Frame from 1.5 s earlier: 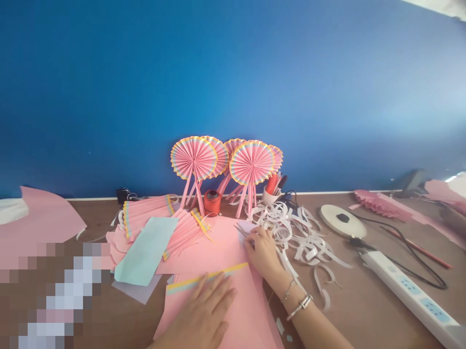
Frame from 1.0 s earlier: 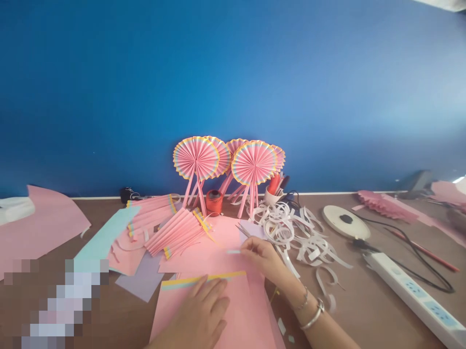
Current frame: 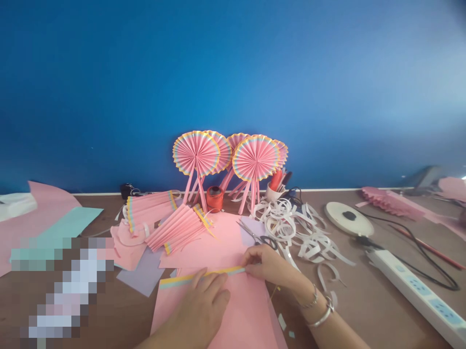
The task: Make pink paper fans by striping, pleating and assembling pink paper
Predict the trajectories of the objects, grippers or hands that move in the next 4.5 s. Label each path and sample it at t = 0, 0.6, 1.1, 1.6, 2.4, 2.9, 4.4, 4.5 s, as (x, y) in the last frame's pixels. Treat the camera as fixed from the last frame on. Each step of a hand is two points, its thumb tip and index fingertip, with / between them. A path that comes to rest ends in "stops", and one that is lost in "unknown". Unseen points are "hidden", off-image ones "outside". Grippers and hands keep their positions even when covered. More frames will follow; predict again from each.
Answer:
pink sheet with striped edge: (208, 312) (208, 312) (208, 312) (208, 312) (189, 310) (188, 320) (211, 292) (211, 293)
left hand: (220, 305)/(225, 302) (221, 306)/(229, 295) (223, 304)/(230, 292) (223, 304)/(227, 296) (215, 259)/(217, 268) (218, 261)/(218, 271) unknown
right hand: (250, 269)/(242, 271) (252, 271)/(242, 273) (255, 274)/(246, 272) (247, 276)/(247, 272) (240, 258)/(236, 264) (239, 258)/(235, 265) (241, 263)/(220, 253) (241, 263)/(220, 255)

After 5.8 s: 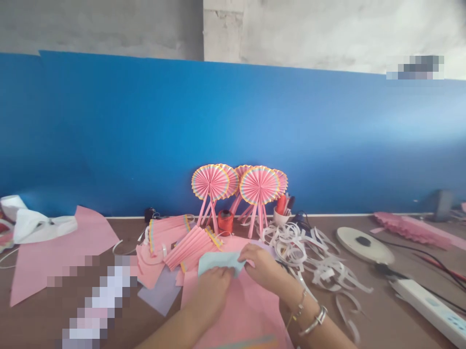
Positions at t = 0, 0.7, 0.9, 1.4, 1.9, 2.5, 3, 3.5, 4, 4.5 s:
light blue paper sheet: (221, 263) (244, 248) (242, 247) (245, 250) (240, 248) (221, 256) (232, 258) stops
pleated pink paper with striped ends: (197, 251) (204, 247) (205, 247) (203, 249) (203, 246) (203, 242) (225, 247) (224, 257) (227, 259) (230, 254)
pleated pink paper with striped ends: (183, 246) (193, 240) (196, 239) (196, 242) (193, 243) (188, 245) (206, 247) (206, 255) (215, 258) (212, 258)
left hand: (220, 285)/(235, 273) (195, 257)/(193, 232) (191, 257)/(199, 236) (193, 257)/(195, 239) unknown
right hand: (251, 265)/(236, 265) (270, 252)/(264, 254) (271, 259)/(264, 259) (272, 267)/(263, 258) (250, 257)/(246, 252) (223, 255)/(219, 258) (225, 240)/(223, 241) (220, 247)/(220, 252) (220, 251)/(223, 253) (223, 242)/(223, 245)

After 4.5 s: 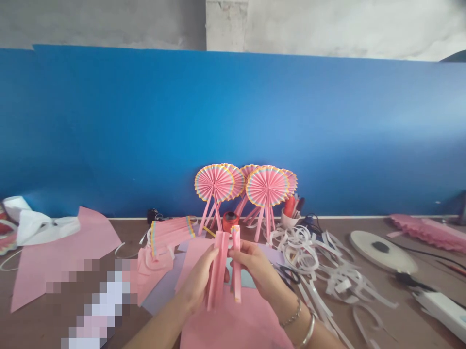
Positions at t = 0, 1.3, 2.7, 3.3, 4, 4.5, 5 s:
pleated pink paper with striped ends: (237, 265) (240, 265) (237, 277) (234, 287) (215, 259) (221, 258) (230, 254)
pleated pink paper with striped ends: (218, 269) (217, 272) (209, 276) (211, 281) (195, 267) (196, 270) (199, 266)
left hand: (219, 247)/(229, 251) (222, 250)/(221, 245) (217, 242)/(220, 251) (220, 246)/(226, 253) (203, 236)/(206, 238) (205, 239)/(204, 237) (198, 236)/(202, 237)
right hand: (229, 251)/(229, 253) (229, 250)/(229, 252) (228, 260)/(226, 261) (224, 268)/(220, 269) (218, 272)/(221, 282) (229, 266)/(232, 280) (247, 258)/(246, 250)

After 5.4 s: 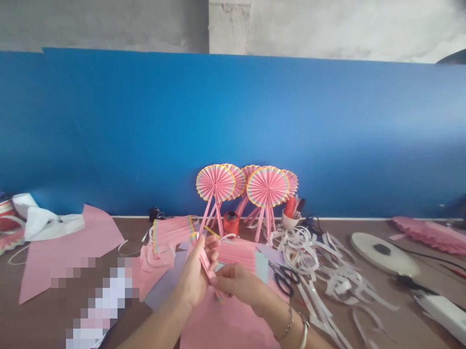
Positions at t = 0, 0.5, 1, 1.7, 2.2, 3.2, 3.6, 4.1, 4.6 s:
pleated pink paper with striped ends: (208, 268) (222, 255) (232, 257) (235, 258) (234, 251) (222, 288) (212, 284) (203, 273) (220, 270)
roll of white double-sided tape: hidden hidden hidden hidden hidden (264, 237) (286, 247) (269, 236) (240, 239)
left hand: (205, 235)/(213, 239) (213, 240)/(213, 248) (217, 249)/(214, 254) (225, 254)/(223, 259) (219, 245)/(216, 249) (218, 242)/(220, 236) (212, 237)/(212, 231) (221, 246)/(218, 243) (228, 266)/(236, 242)
right hand: (211, 280)/(219, 297) (241, 266)/(243, 273) (255, 261)/(253, 264) (258, 264)/(259, 275) (296, 261)/(290, 258) (268, 236)/(266, 239) (289, 231)/(282, 228) (264, 234)/(263, 235) (236, 251)/(231, 250)

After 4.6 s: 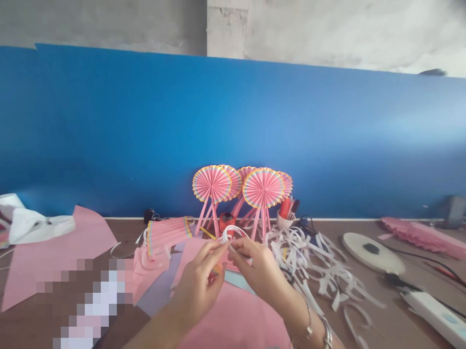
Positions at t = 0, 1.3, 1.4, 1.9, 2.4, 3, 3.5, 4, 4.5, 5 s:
pleated pink paper with striped ends: (216, 271) (201, 264) (204, 266) (213, 274) (213, 274) (219, 279) (222, 281) (216, 274) (200, 255) (199, 256)
roll of white double-sided tape: (236, 239) (243, 285) (239, 289) (222, 315) (222, 315) (225, 315) (226, 310) (228, 306) (225, 293) (228, 302)
left hand: (224, 267)/(232, 242) (200, 241)/(209, 248) (203, 246)/(210, 252) (212, 253)/(219, 262) (216, 257)/(221, 262) (219, 259)/(224, 263) (217, 251)/(220, 260) (211, 247)/(214, 256) (187, 227)/(189, 229) (181, 226)/(180, 228)
right hand: (231, 252)/(227, 251) (235, 260)/(233, 266) (225, 263)/(228, 270) (218, 260)/(221, 271) (217, 259)/(217, 269) (217, 261)/(217, 265) (219, 259)/(215, 270) (218, 265)/(210, 265) (212, 273)/(209, 280) (211, 269)/(207, 291)

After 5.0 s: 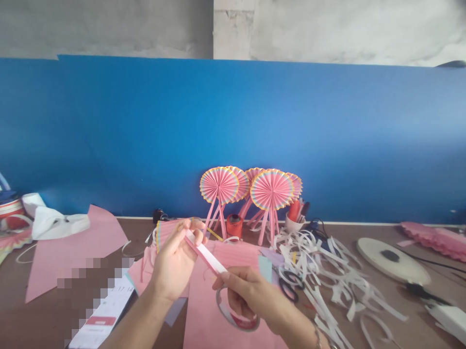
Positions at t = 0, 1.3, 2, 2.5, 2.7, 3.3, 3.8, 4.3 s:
pleated pink paper with striped ends: (208, 257) (205, 258) (202, 246) (202, 247) (202, 248) (203, 252) (203, 252) (199, 253)
roll of white double-sided tape: (237, 305) (240, 299) (237, 300) (236, 300) (236, 301) (233, 315) (233, 310) (225, 311)
left hand: (190, 226)/(189, 228) (183, 230)/(178, 225) (196, 228)/(199, 217) (202, 233)/(210, 248) (202, 234)/(212, 246) (204, 234)/(211, 244) (204, 233)/(212, 248) (197, 231)/(200, 238)
right hand: (220, 271)/(215, 293) (217, 270)/(214, 284) (219, 267)/(218, 279) (219, 268)/(220, 271) (219, 273)/(221, 276) (219, 278)/(218, 291) (218, 277)/(218, 286) (212, 276)/(211, 283)

